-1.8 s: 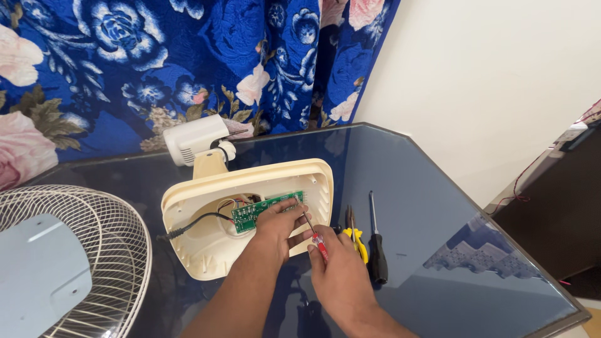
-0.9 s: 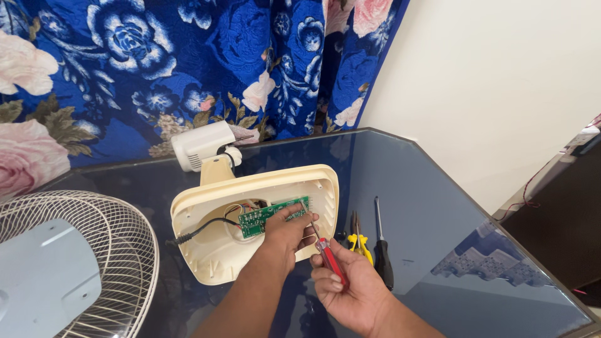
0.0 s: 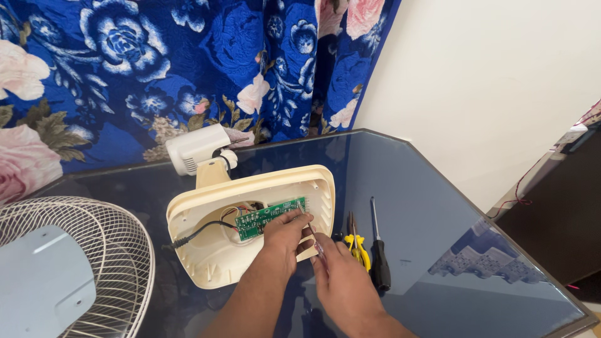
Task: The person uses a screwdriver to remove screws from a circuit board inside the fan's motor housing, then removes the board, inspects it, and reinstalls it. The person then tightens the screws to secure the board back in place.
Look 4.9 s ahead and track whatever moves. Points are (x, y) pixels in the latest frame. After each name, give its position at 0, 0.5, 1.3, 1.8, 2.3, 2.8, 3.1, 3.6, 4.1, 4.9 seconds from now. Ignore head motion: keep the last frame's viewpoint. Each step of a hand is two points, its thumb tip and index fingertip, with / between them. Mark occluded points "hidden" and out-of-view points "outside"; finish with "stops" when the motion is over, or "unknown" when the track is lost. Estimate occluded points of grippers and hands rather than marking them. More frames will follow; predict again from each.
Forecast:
red-handled screwdriver: (319, 248) (321, 250) (318, 247) (319, 235) (322, 246) (315, 241) (317, 238) (319, 237) (323, 248) outside
left hand: (310, 218)/(303, 211) (309, 215)/(302, 209) (308, 213)/(302, 206) (307, 211)/(305, 207) (307, 211)/(303, 207) (307, 214)/(302, 209) (307, 214)/(301, 207) (308, 215)/(301, 207) (309, 216)/(303, 210) (222, 323)/(223, 315)
right hand: (316, 262)/(317, 232) (330, 247)/(319, 246) (314, 267)/(320, 231) (324, 240)/(318, 240) (332, 239)/(324, 254) (315, 260)/(322, 231) (319, 245)/(317, 228) (325, 244)/(321, 233) (322, 255)/(321, 234) outside

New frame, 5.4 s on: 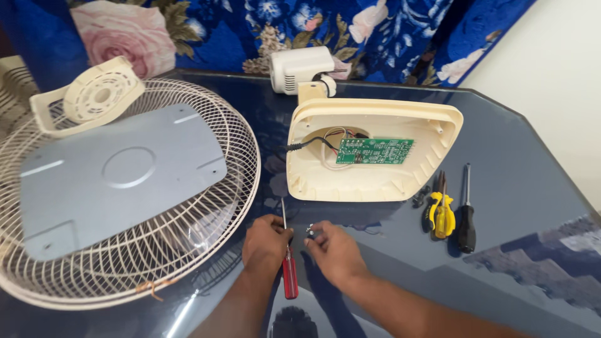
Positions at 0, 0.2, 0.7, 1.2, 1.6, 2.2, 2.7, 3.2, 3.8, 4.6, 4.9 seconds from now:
small metal screw: (310, 231) (313, 227) (314, 230) (356, 201) (375, 167) (367, 156) (369, 154) (368, 152) (367, 154) hidden hidden
left hand: (291, 232)/(283, 226) (290, 231)/(282, 223) (294, 234)/(284, 221) (298, 215)/(289, 208) (345, 168)/(342, 149) (352, 150)/(355, 145) (348, 151)/(354, 149) (349, 150)/(355, 149) (349, 151)/(353, 150) (365, 146)/(369, 144) (366, 146)/(372, 144)
right hand: (306, 242)/(313, 230) (312, 232)/(318, 222) (315, 223)/(317, 226) (356, 199)/(355, 202) (375, 167)/(379, 172) (370, 159)/(368, 156) (372, 154)/(371, 151) (370, 153)/(370, 148) (370, 153)/(368, 153) (376, 152)/(378, 151) (374, 153)/(376, 155)

